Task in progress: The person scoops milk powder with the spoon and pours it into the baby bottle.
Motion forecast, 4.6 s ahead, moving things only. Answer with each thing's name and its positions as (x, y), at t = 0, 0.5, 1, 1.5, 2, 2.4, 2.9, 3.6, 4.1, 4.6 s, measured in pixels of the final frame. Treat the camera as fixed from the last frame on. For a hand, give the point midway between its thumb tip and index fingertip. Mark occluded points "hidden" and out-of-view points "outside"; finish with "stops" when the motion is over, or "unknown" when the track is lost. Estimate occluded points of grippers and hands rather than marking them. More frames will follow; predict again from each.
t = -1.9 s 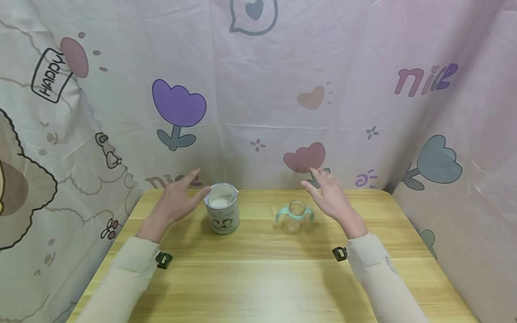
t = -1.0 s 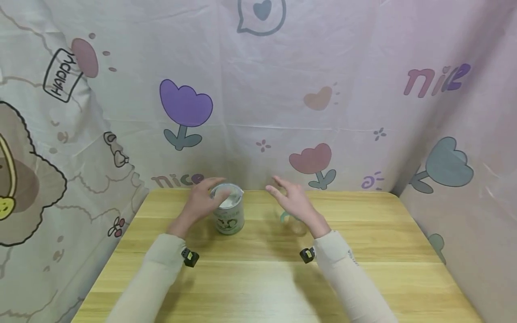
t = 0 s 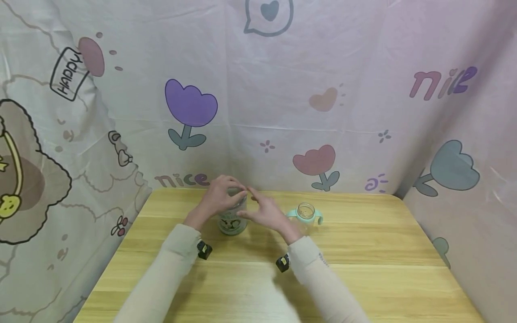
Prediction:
white plastic measuring spoon: (239, 195) (237, 194) (228, 196) (228, 196) (225, 194) (224, 194) (225, 194) (223, 191) (221, 186) (225, 182)
left hand: (240, 194) (232, 190) (224, 189) (220, 190) (215, 185) (209, 183) (205, 184) (202, 182) (199, 177) (203, 173)

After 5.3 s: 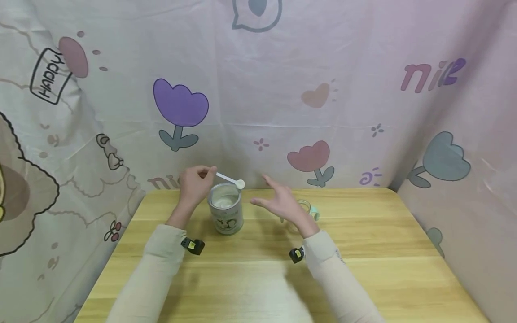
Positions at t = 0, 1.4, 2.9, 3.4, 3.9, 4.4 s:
white plastic measuring spoon: (230, 179) (256, 180) (285, 190) (292, 192) (294, 193) (295, 197)
left hand: (208, 170) (237, 170) (267, 179) (275, 183) (278, 184) (278, 186)
right hand: (251, 187) (283, 192) (297, 207) stops

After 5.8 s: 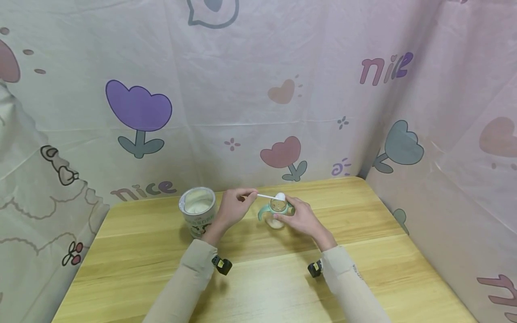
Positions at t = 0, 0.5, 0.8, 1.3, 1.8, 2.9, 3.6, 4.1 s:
white plastic measuring spoon: (271, 196) (270, 198) (270, 198) (269, 199) (267, 196) (253, 184) (225, 182) (203, 188)
left hand: (252, 194) (250, 197) (250, 198) (250, 198) (246, 194) (231, 183) (201, 181) (178, 189)
right hand: (274, 207) (274, 207) (274, 207) (274, 207) (274, 206) (264, 198) (243, 193) (224, 195)

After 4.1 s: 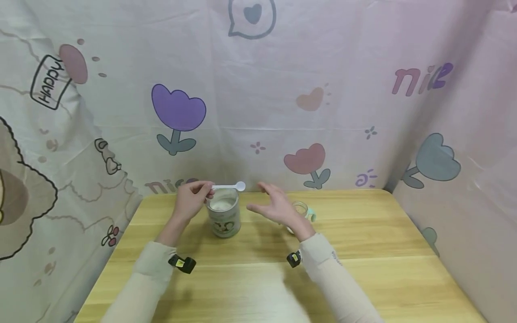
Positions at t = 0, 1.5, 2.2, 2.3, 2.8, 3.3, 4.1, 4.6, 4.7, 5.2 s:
white plastic measuring spoon: (229, 187) (214, 196) (217, 201) (217, 201) (215, 202) (215, 203) (215, 201) stops
left hand: (206, 185) (192, 193) (204, 197) (204, 197) (204, 198) (207, 200) (206, 198) (197, 193) (196, 192) (190, 193)
right hand: (247, 195) (221, 203) stops

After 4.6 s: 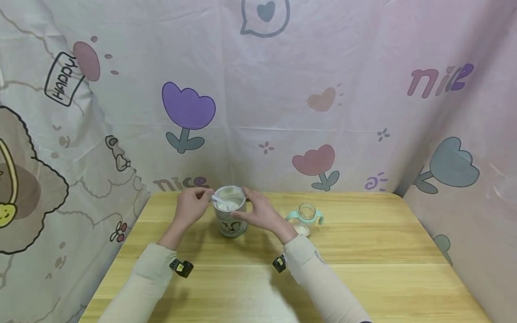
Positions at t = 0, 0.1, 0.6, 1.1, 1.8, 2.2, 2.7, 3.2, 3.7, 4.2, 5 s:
white plastic measuring spoon: (221, 201) (220, 200) (221, 199) (220, 194) (229, 189) (241, 188) (257, 188) (270, 189) (282, 191) (292, 196) (298, 202)
left hand: (205, 192) (204, 192) (198, 192) (196, 190) (206, 186) (217, 183) (234, 181) (249, 182) (261, 184) (273, 189) (279, 194)
right hand: (230, 201) (230, 201) (230, 201) (230, 202) (245, 197) (256, 194) (273, 194) (286, 197) (295, 201) (301, 207) (301, 212)

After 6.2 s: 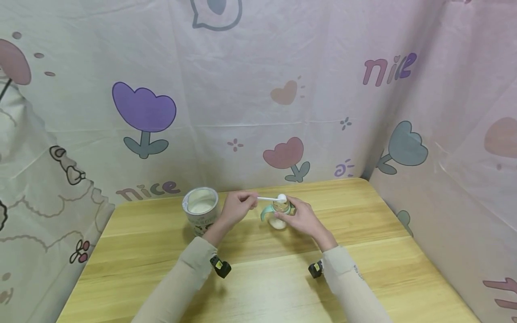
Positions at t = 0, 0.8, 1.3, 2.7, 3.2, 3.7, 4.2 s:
white plastic measuring spoon: (271, 198) (271, 200) (271, 201) (269, 196) (265, 195) (255, 187) (234, 189)
left hand: (252, 198) (252, 199) (252, 201) (247, 195) (243, 191) (232, 184) (210, 187)
right hand: (275, 206) (274, 206) (274, 207) (274, 205) (274, 206) (268, 199) (255, 196)

